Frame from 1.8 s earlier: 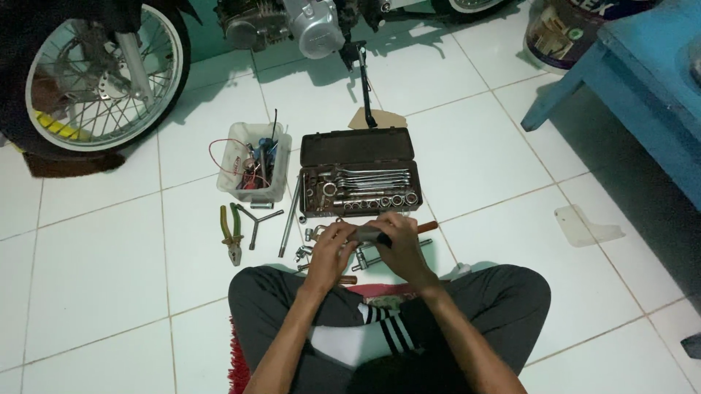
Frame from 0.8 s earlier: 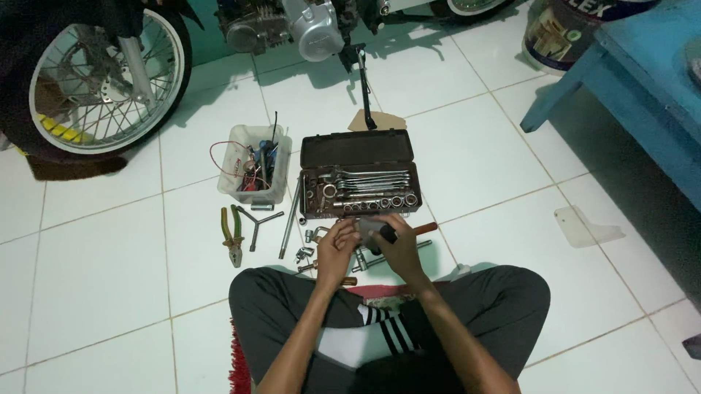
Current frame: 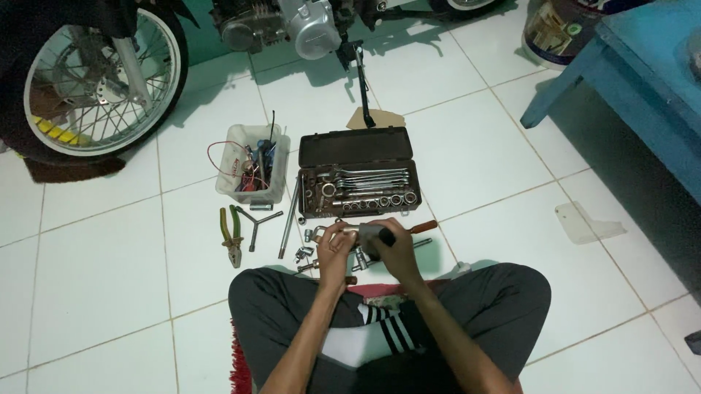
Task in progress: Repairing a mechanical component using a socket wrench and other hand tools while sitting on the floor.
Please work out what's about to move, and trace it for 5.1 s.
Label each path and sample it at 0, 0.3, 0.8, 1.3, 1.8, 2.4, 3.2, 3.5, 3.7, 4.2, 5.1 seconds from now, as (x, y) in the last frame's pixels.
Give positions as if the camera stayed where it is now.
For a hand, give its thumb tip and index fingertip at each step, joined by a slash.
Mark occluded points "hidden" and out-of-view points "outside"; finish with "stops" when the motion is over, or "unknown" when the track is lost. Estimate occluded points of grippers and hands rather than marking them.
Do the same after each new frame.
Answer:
small chrome socket: (350, 230) (355, 232) (351, 226) (351, 227) (341, 226) (369, 194) hidden hidden hidden hidden (331, 197)
left hand: (354, 233)/(347, 224) (362, 242)/(350, 230) (354, 231)/(346, 221) (358, 232)/(355, 219) (347, 228)/(341, 218) (371, 198)/(376, 190) (362, 194)/(365, 190) (356, 200)/(362, 199) (356, 201)/(363, 199) (357, 200)/(362, 198) (326, 189)/(329, 185)
right hand: (372, 237)/(369, 224) (372, 237)/(369, 224) (369, 241)/(365, 227) (370, 234)/(364, 220) (382, 254)/(378, 241) (377, 200)/(373, 192) (379, 195)/(377, 190) (383, 199)/(383, 195) (378, 200)/(377, 195) (368, 202)/(371, 198) (369, 208)/(367, 202)

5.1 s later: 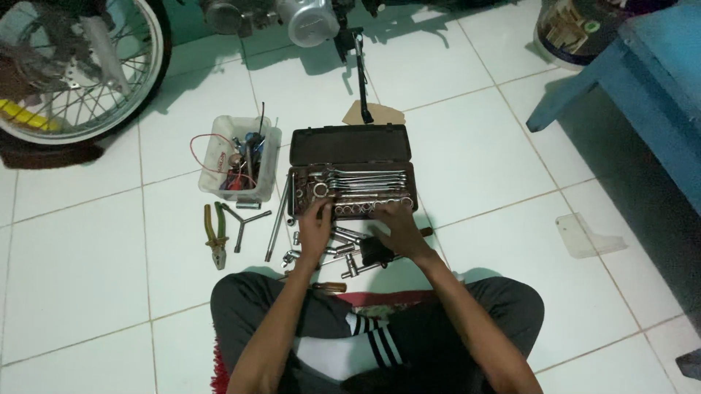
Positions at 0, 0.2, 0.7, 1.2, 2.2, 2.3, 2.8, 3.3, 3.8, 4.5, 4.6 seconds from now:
dark gray folded sandpaper: (375, 251) (368, 244) (352, 246) (342, 243) (354, 259) (360, 254) (390, 245) (386, 245) (389, 244) (382, 260) (382, 259)
left hand: (327, 204)/(331, 198) (313, 231)/(317, 225) (335, 255)/(334, 237) (343, 249)/(342, 235) (346, 266)/(341, 247) (346, 268)/(336, 236) (344, 265)/(349, 252) (339, 265)/(342, 256) (340, 269)/(343, 253) (337, 267)/(339, 259) (338, 267)/(340, 258)
right hand: (373, 223)/(372, 216) (364, 262)/(367, 239) (360, 248)/(362, 246) (342, 244)/(342, 236) (362, 264)/(360, 249) (370, 262)/(367, 230) (390, 250)/(393, 234) (387, 248)/(391, 232) (393, 245)/(394, 232) (377, 268)/(380, 251) (379, 266)/(379, 251)

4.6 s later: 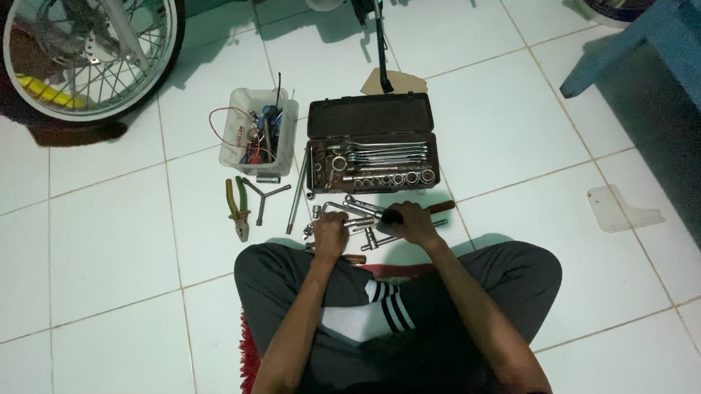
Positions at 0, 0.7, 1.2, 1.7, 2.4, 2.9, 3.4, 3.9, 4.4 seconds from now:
dark gray folded sandpaper: (389, 220) (389, 218) (391, 215) (396, 205) (399, 204) (399, 203) (398, 203) (387, 206) (387, 212)
left hand: (345, 228)/(347, 219) (347, 223)/(346, 215) (348, 229)/(349, 217) (301, 212)/(300, 205) (321, 204)/(317, 202) (353, 234)/(352, 218) (350, 234)/(350, 219) (294, 207)/(294, 198) (292, 203)/(299, 200)
right hand: (386, 227)/(386, 212) (386, 228)/(386, 210) (389, 225)/(389, 208) (398, 206)/(400, 192) (401, 203)/(402, 190) (397, 206)/(402, 191) (399, 207)/(404, 193) (388, 212)/(388, 197) (384, 222)/(387, 203)

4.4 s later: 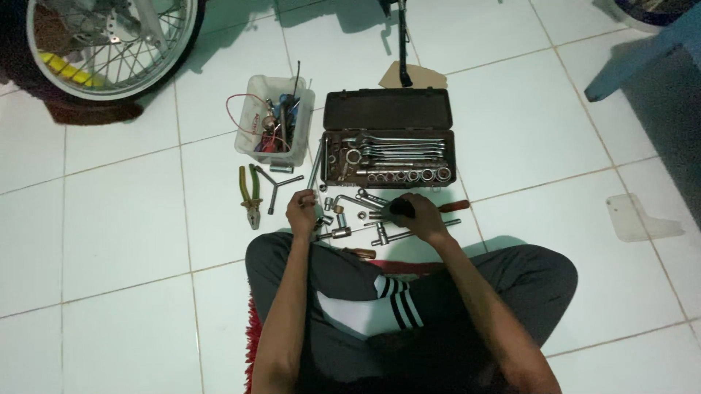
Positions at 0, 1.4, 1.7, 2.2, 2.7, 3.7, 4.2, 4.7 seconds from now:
dark gray folded sandpaper: (399, 208) (394, 206) (392, 204) (387, 217) (390, 214) (388, 219) (413, 197) (393, 216)
small chrome socket: (310, 199) (328, 194) (346, 211) (366, 220) (372, 218) (367, 220) (357, 215) (372, 217)
left hand: (304, 193)/(310, 191) (326, 198)/(324, 185) (352, 209)/(347, 193) (369, 220)/(365, 209) (379, 225)/(374, 213) (376, 225)/(370, 211) (363, 214)/(362, 204) (373, 220)/(372, 210)
right hand: (396, 218)/(400, 199) (395, 210)/(396, 192) (393, 205)/(395, 190) (384, 222)/(389, 205) (390, 217)/(393, 203) (385, 219)/(387, 206) (415, 196)/(418, 183) (396, 217)/(395, 200)

